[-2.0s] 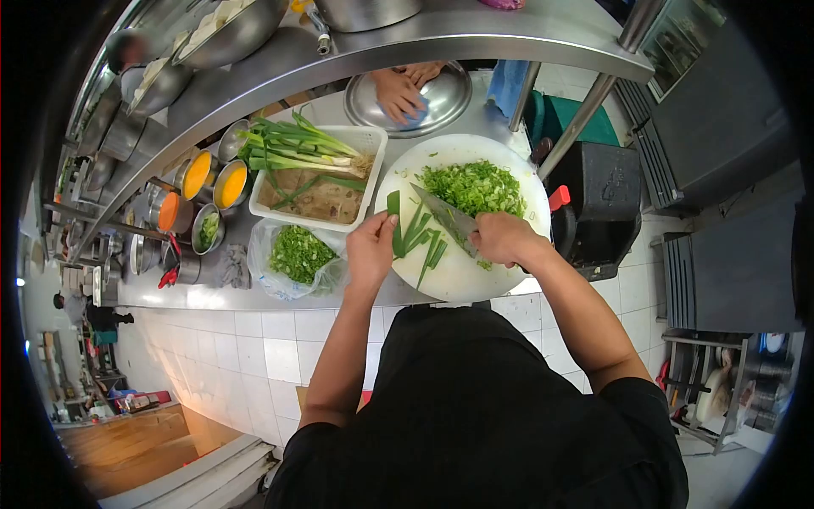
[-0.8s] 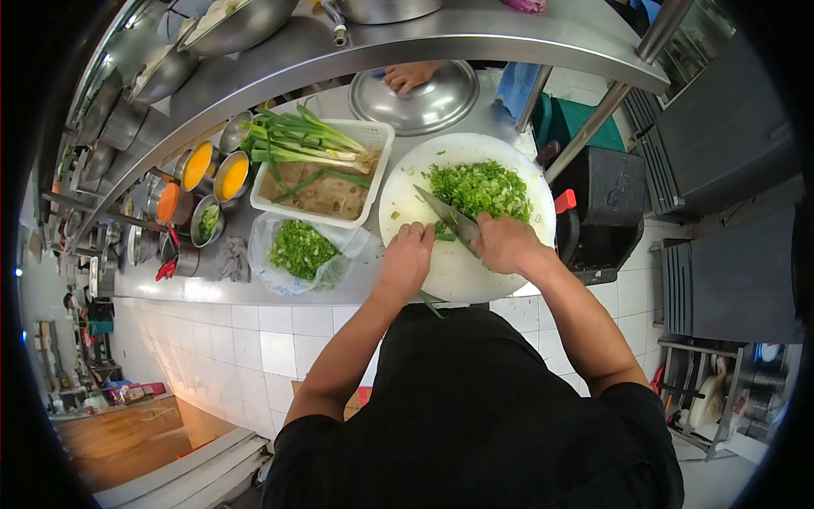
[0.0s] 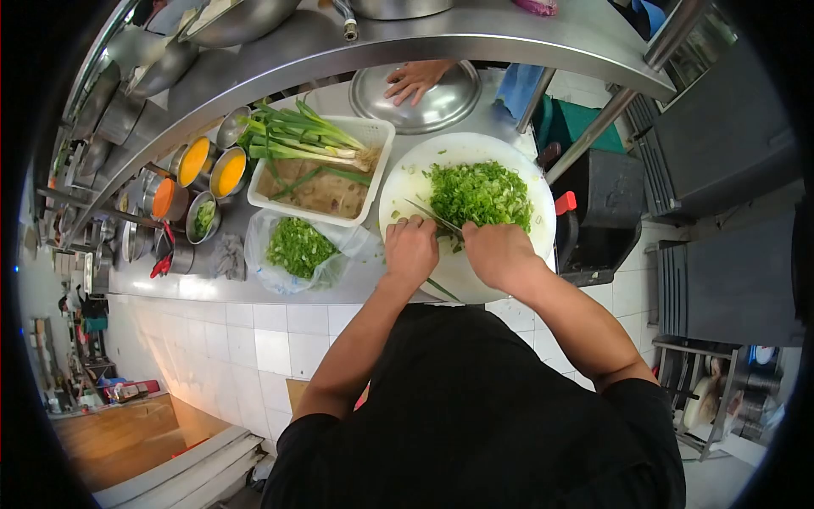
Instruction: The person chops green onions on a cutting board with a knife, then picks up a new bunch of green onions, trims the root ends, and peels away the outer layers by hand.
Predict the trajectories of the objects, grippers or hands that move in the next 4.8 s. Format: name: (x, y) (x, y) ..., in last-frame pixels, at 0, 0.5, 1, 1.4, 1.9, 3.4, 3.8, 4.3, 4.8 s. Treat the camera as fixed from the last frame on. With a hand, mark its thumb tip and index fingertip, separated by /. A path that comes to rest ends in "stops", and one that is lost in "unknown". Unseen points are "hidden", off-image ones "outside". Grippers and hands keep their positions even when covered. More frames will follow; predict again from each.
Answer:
large kitchen knife: (443, 221) (438, 226) (434, 235) (431, 232) (424, 239) (427, 241) (433, 243) (507, 281) (563, 253)
handful of green onion leaves: (439, 233) (433, 234) (426, 241) (425, 241) (419, 246) (423, 248) (421, 250) hidden hidden
left hand: (431, 235)/(431, 232) (429, 239)/(427, 237) (423, 244)/(422, 243) (418, 245)/(418, 243) (412, 254)/(414, 250) (418, 251)/(420, 249) (417, 252)/(419, 249) (521, 211)/(521, 196) (648, 275)/(648, 233)
right hand: (483, 253)/(482, 243) (477, 251)/(477, 241) (476, 261)/(474, 251) (475, 259)/(472, 246) (465, 266)/(462, 255) (472, 266)/(468, 255) (472, 261)/(471, 254) (523, 308)/(528, 300) (592, 325)/(594, 312)

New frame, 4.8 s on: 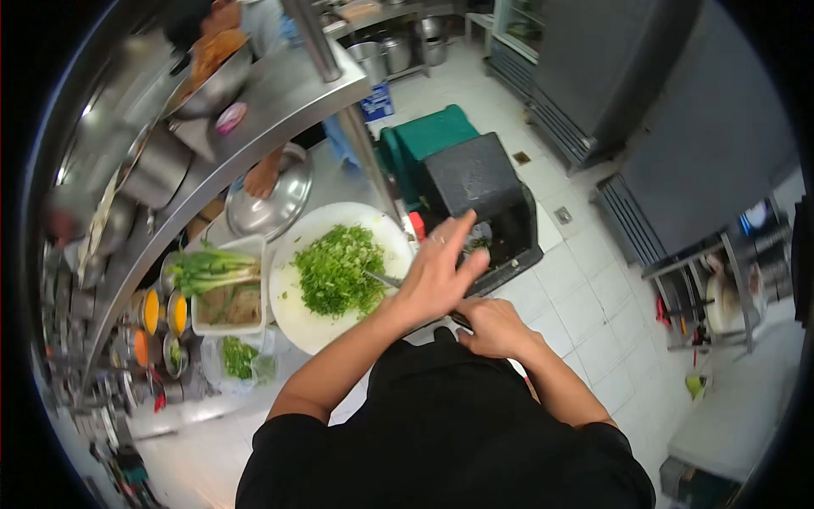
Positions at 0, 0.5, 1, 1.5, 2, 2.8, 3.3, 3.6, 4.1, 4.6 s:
large kitchen knife: (394, 282) (395, 266) (349, 267) (375, 285) (362, 305) (240, 355) (312, 263) (326, 231) (351, 252) (315, 271)
pile of chopped green onions: (340, 270) (340, 270) (330, 275) (320, 272) (303, 285) (257, 327) (257, 327) (270, 313) (299, 297) (302, 284)
left hand: (483, 259)/(469, 215) (379, 297)/(339, 262) (373, 299)/(296, 288) (362, 271)/(334, 263) (336, 285)/(309, 274) (231, 345)/(218, 353) (247, 313)/(225, 302) (341, 334)/(289, 292) (331, 312)/(276, 266) (333, 276)/(319, 265)
right hand: (463, 332)/(463, 318) (446, 280)/(426, 256) (372, 277)/(371, 265) (379, 292)/(375, 289) (361, 309)/(353, 298) (246, 353)/(252, 352) (334, 275)/(332, 260) (349, 251)/(340, 233) (377, 261)/(374, 256) (346, 298)/(342, 295)

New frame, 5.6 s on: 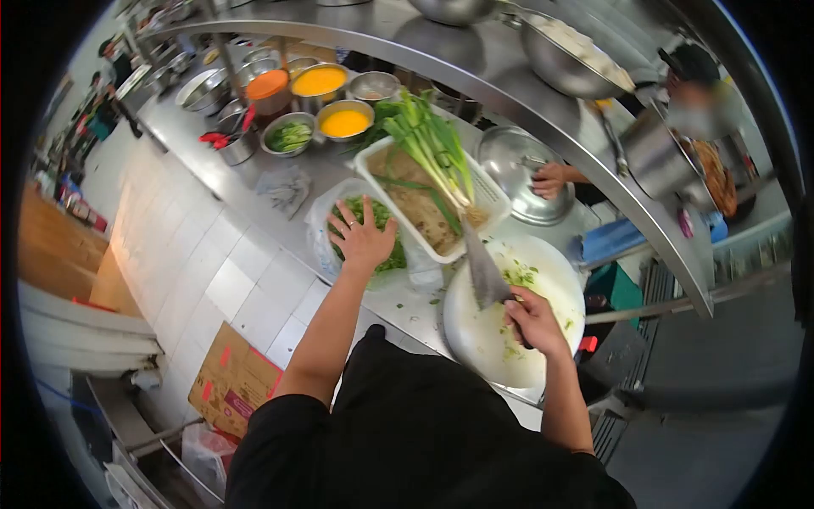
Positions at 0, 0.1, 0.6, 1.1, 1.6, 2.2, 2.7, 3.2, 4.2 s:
large kitchen knife: (486, 274) (530, 284) (524, 299) (581, 324) (559, 357) (406, 271) (513, 289) (534, 310) (545, 310)
bunch of whole green onions: (426, 148) (426, 148) (426, 148) (426, 148) (426, 148) (426, 148) (426, 148) (433, 165) (436, 141)
left hand: (395, 220)/(367, 197) (434, 232)/(407, 198) (503, 328)/(488, 275) (534, 361)/(538, 310) (519, 358)/(513, 300) (392, 235)/(385, 208) (423, 183)/(436, 174) (450, 188)/(470, 184) (458, 155)/(474, 152)
right hand: (508, 304)/(505, 291) (545, 313)/(541, 302) (537, 335)/(536, 317) (576, 363)/(579, 353) (571, 382)/(562, 376) (411, 290)/(405, 285) (513, 323)/(514, 312) (523, 342)/(527, 332) (518, 344)/(535, 330)

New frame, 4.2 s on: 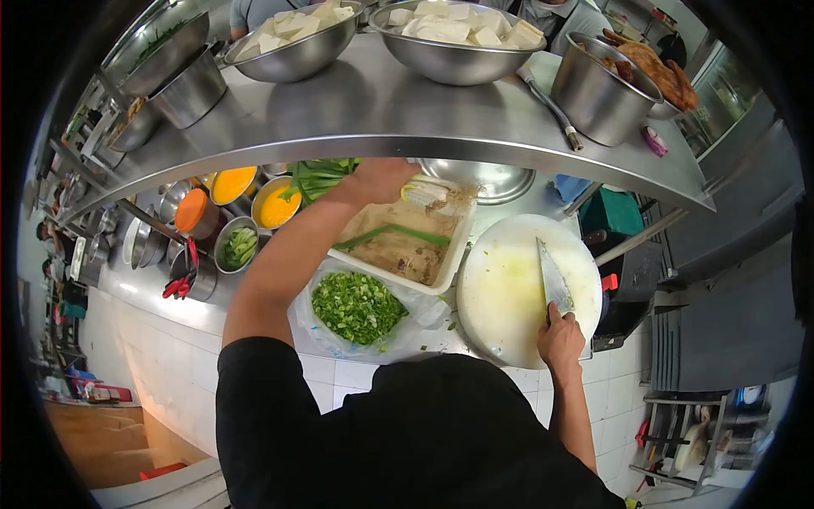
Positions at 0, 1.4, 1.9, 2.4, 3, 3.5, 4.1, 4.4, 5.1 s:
large kitchen knife: (555, 282) (635, 318) (618, 312) (603, 295) (645, 325) (653, 380) (668, 371) (662, 338) (660, 348)
bunch of whole green onions: (369, 182) (502, 271) (489, 271) (481, 275) (487, 270) stops
green onion root ends: hidden hidden hidden (601, 292) (605, 300) (643, 333) hidden hidden hidden
left hand: (397, 188)/(410, 176) (552, 315)/(552, 265) (559, 271)/(547, 265) (541, 305)/(541, 277) (593, 306)/(600, 253) (627, 337)/(634, 324) (609, 330)/(620, 295) (595, 313)/(591, 284) (630, 311)/(639, 294)
right hand: (546, 327)/(555, 305) (621, 350)/(627, 335) (606, 351)/(611, 340) (598, 330)/(597, 327) (629, 352)/(627, 357) (630, 401)/(627, 404) (649, 392)/(646, 398) (644, 362)/(642, 366) (643, 373)/(642, 371)

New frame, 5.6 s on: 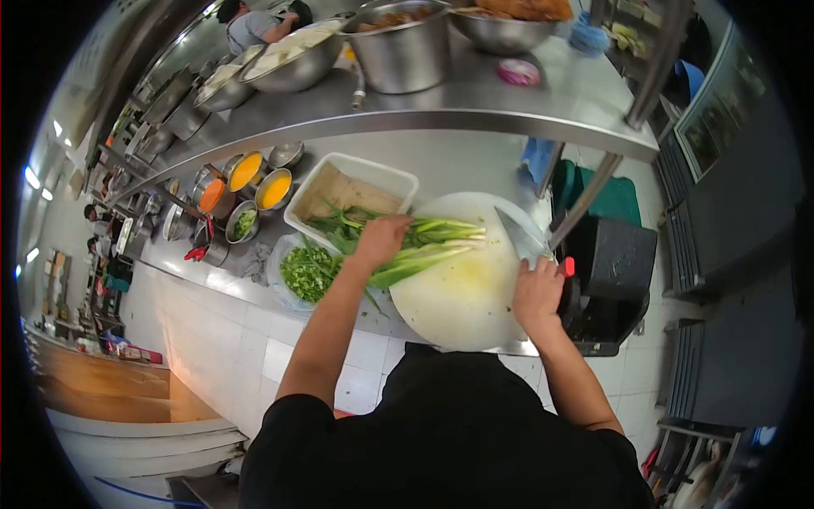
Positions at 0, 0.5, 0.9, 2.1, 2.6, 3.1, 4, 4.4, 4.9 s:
large kitchen knife: (525, 242) (364, 219) stops
bunch of whole green onions: (392, 243) (371, 243) (381, 243) (380, 242) (379, 241) (377, 242) (384, 243) (383, 242) (392, 244)
green onion outer layers: hidden hidden (542, 268) (522, 233) (486, 234) (488, 237) (474, 238) (497, 230) (472, 251)
left hand: (404, 229)/(409, 219) (401, 230)/(408, 218) (401, 231)/(407, 219) (422, 249)/(422, 236) (421, 250)/(420, 238) (419, 260)/(422, 249) (419, 279)/(421, 266) (426, 273)/(428, 258) (425, 251)/(431, 246)
right hand: (521, 277)/(526, 255) (435, 227)/(437, 231) (550, 224)/(544, 221) (515, 238)/(507, 231) (462, 231)/(463, 229) (469, 239)/(465, 237) (466, 230)/(461, 234) (482, 238)/(490, 226) (468, 256)/(472, 244)

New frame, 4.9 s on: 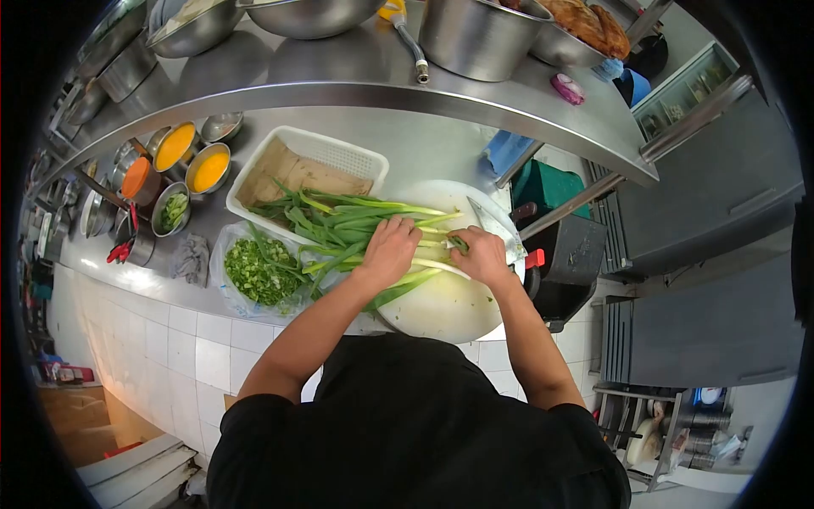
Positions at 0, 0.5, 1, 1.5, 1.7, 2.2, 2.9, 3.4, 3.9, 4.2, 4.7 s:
green onion outer layers: (457, 243) (450, 229) (467, 227) (478, 249) (468, 244) (465, 234) (465, 237) (467, 238) (482, 228) (461, 231) (465, 233)
left hand: (409, 243)/(414, 238) (409, 233)/(415, 220) stops
right hand: (454, 249)/(456, 236) (439, 234)/(443, 231) (461, 231)/(465, 227) (457, 227)/(455, 237) (452, 224)/(454, 234) (441, 228)/(447, 222) (442, 231)/(449, 222) (444, 234)/(449, 226) (482, 214)/(473, 212) (442, 227)/(436, 233) (442, 227)/(451, 230)

